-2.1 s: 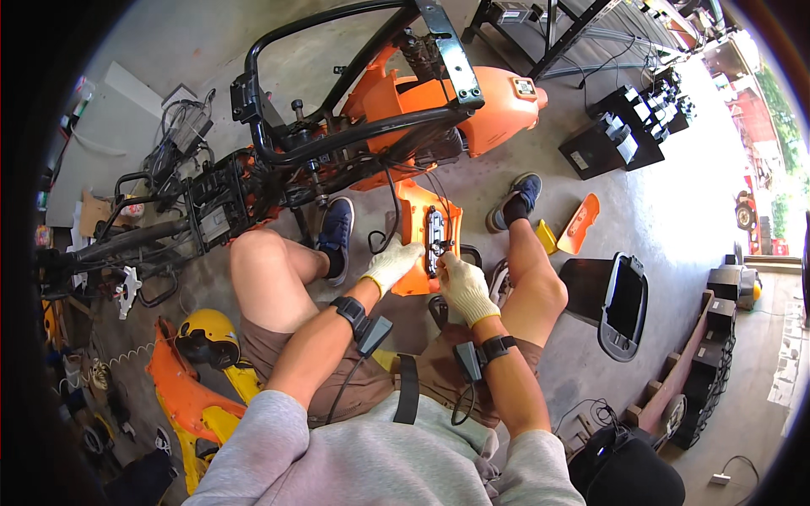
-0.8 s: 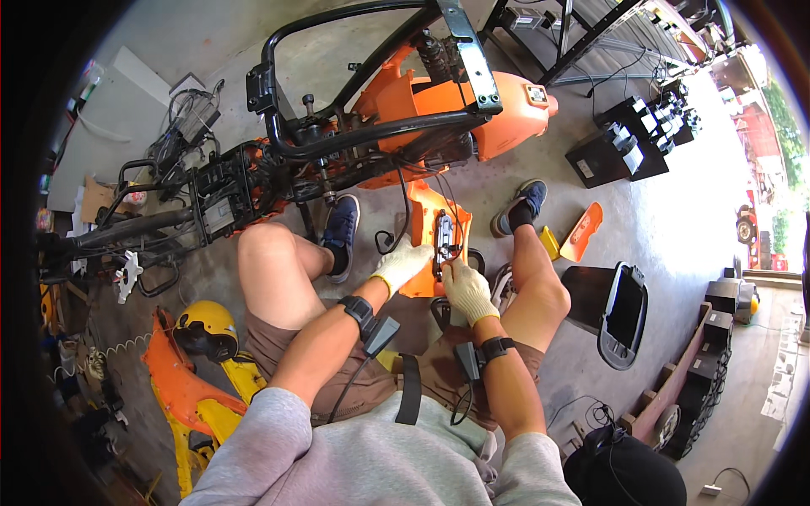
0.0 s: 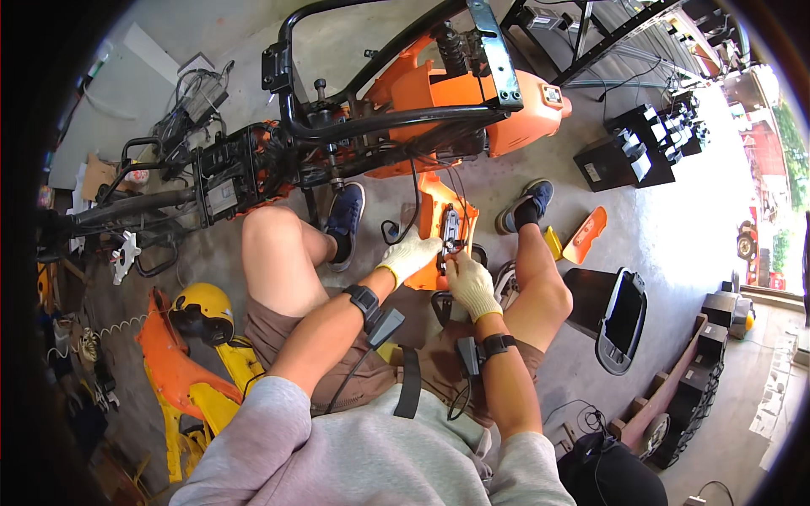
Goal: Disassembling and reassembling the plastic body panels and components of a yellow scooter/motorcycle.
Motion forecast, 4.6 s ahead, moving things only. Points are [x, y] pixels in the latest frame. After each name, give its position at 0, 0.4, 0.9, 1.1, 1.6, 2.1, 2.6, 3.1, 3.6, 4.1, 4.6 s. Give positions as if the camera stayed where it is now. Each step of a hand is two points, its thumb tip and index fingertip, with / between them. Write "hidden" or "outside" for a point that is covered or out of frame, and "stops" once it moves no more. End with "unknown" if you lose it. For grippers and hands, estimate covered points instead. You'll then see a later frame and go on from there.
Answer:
left hand: [440, 242]/[417, 234] [438, 243]/[417, 236] [436, 247]/[413, 238] [431, 247]/[410, 235] [424, 248]/[404, 234] [424, 248]/[403, 232] [423, 245]/[403, 234] [423, 247]/[403, 234] [425, 248]/[405, 235] [421, 242]/[402, 232] [420, 237]/[406, 238]
right hand: [450, 264]/[453, 260] [446, 272]/[448, 271] [438, 273]/[444, 279] [437, 273]/[441, 276] [433, 275]/[435, 275] [428, 279]/[434, 275] [442, 267]/[447, 263] [429, 276]/[434, 281] [429, 275]/[434, 278] [441, 267]/[444, 265] [565, 321]/[557, 317]

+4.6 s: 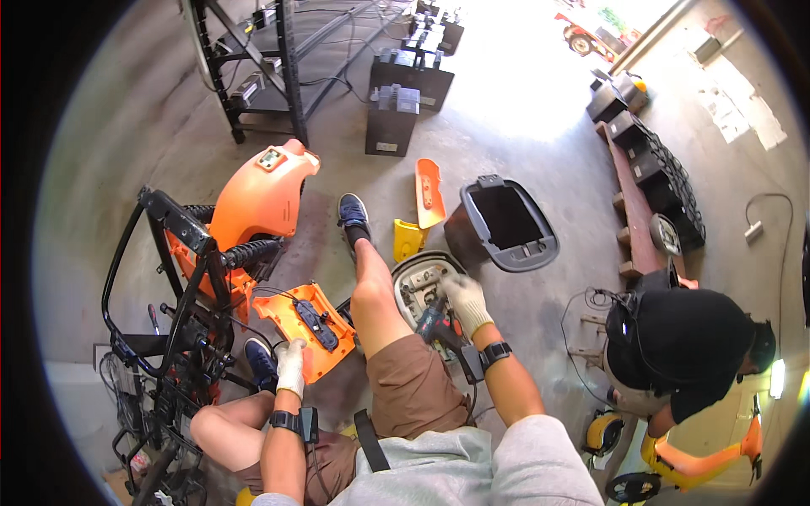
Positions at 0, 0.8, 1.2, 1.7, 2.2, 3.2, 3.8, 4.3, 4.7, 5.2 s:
right hand: [449, 282]/[443, 285] [376, 288]/[362, 259] [335, 299]/[335, 297] [340, 298]/[345, 302] [333, 303]/[340, 306] [332, 310]/[330, 303] [330, 312]/[326, 301] [335, 310]/[335, 305] [338, 317]/[336, 309] [335, 317]/[346, 315]

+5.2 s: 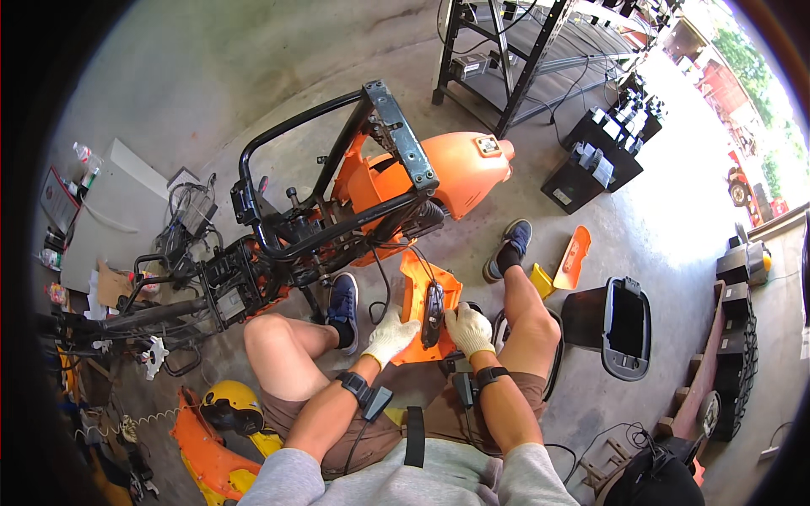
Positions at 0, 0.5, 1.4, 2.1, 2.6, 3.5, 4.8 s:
right hand: [451, 312]/[458, 316] [446, 321]/[454, 326] [567, 298]/[564, 291] [508, 298]/[500, 283] [456, 293]/[456, 295] [455, 290]/[450, 294] [449, 293]/[451, 285]

